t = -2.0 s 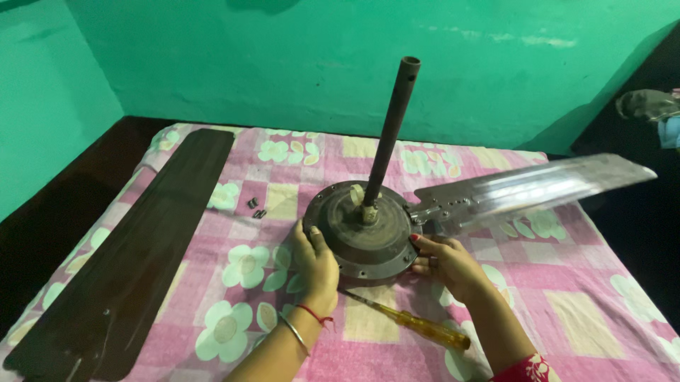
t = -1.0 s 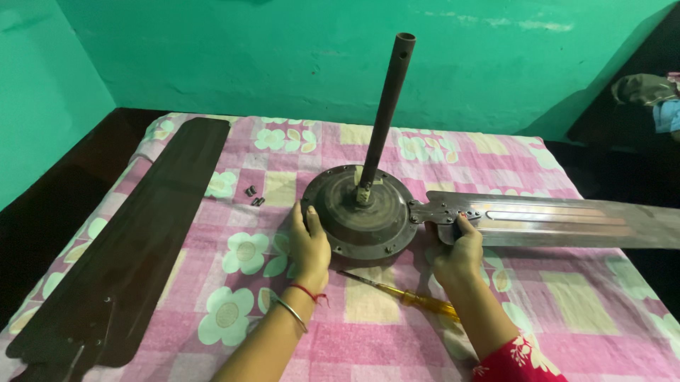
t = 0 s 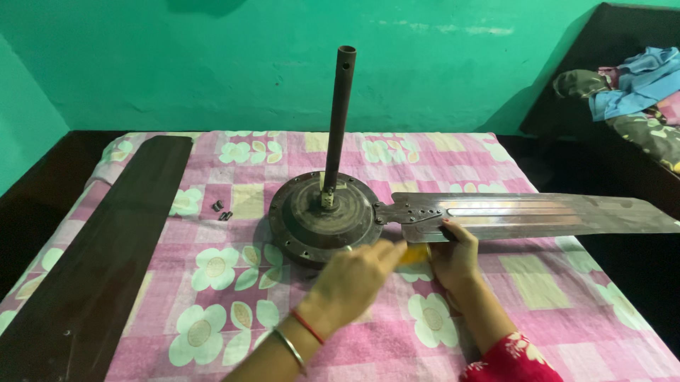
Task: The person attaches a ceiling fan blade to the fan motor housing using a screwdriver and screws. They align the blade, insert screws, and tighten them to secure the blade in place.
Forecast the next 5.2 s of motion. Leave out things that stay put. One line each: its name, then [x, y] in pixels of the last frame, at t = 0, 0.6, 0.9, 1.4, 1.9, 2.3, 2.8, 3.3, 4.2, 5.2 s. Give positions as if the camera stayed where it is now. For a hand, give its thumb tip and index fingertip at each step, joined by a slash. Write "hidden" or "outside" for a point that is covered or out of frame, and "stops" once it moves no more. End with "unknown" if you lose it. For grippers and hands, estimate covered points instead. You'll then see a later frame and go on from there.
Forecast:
shiny brown metal fan blade: [531, 214] [519, 198] [509, 191] [508, 187] [509, 188] [511, 189] [516, 193] stops
yellow-handled screwdriver: [391, 260] [378, 146] [393, 151] [390, 151] [390, 152] [392, 151] [403, 152] stops
left hand: [384, 265]/[399, 242] [387, 142]/[376, 92] [402, 148]/[394, 100] [398, 149]/[392, 101] [397, 150]/[390, 99] [402, 148]/[402, 97] [414, 148]/[422, 96] [418, 151]/[415, 103] [412, 153]/[413, 98] [415, 139]/[421, 93]
right hand: [448, 217]/[437, 214] [448, 204]/[431, 197] [460, 198]/[440, 192] [440, 202]/[431, 195] [439, 202]/[432, 195] [441, 204]/[433, 199] [444, 204]/[437, 199] [447, 206]/[441, 201] stops

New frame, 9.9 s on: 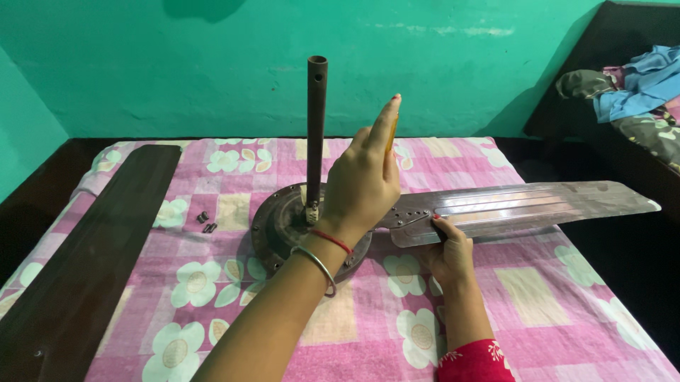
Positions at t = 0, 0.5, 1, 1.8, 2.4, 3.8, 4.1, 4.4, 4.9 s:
left hand: [394, 151]/[398, 95] [401, 153]/[397, 102] [396, 150]/[397, 96] [399, 156]/[398, 100] [399, 156]/[405, 103] [402, 152]/[411, 101] [401, 150]/[397, 97] [400, 154]/[406, 102] [398, 151]/[404, 97]

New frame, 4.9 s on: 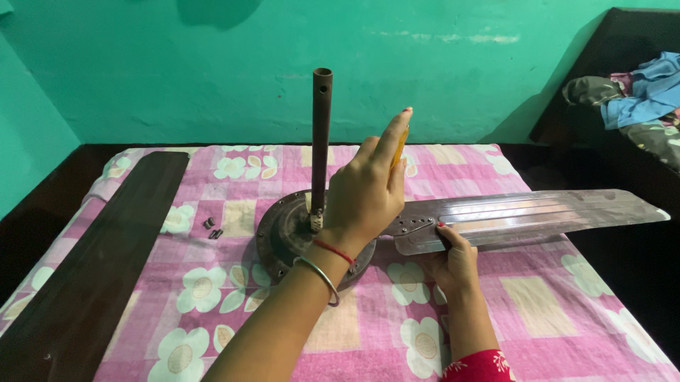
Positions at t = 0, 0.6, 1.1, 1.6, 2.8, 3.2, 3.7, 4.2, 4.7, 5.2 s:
shiny brown metal fan blade: [522, 219] [521, 218] [522, 219] [523, 217] [503, 219] [496, 222] [496, 220] [500, 219] [511, 217] [517, 219]
yellow-handled screwdriver: [392, 173] [391, 183] [384, 222] [382, 300] [355, 317] [355, 317] [355, 317] [355, 317] [355, 317] [386, 264]
small dark screw: hidden hidden hidden [374, 233] hidden [207, 224] [211, 232] [208, 223] stops
left hand: [403, 161]/[409, 109] [405, 170]/[407, 123] [407, 199]/[399, 159] [388, 291]/[396, 284] [245, 206]/[240, 201] [214, 233]/[204, 222] [224, 237]/[216, 218] [196, 224]/[188, 218] [352, 285]/[350, 283] [365, 281]/[389, 238]

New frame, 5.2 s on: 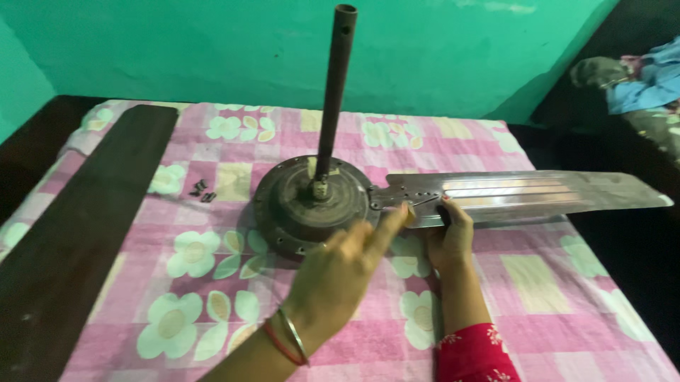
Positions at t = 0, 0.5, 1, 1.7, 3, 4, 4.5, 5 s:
yellow-handled screwdriver: [389, 233] [404, 118] [384, 129] [385, 126] [398, 123] [390, 126] stops
left hand: [370, 248]/[401, 205] [427, 110]/[436, 32] [407, 115]/[408, 56] [401, 113]/[401, 55] [413, 109]/[422, 58] [412, 101]/[416, 45] [416, 106]/[425, 57] [414, 108]/[419, 59]

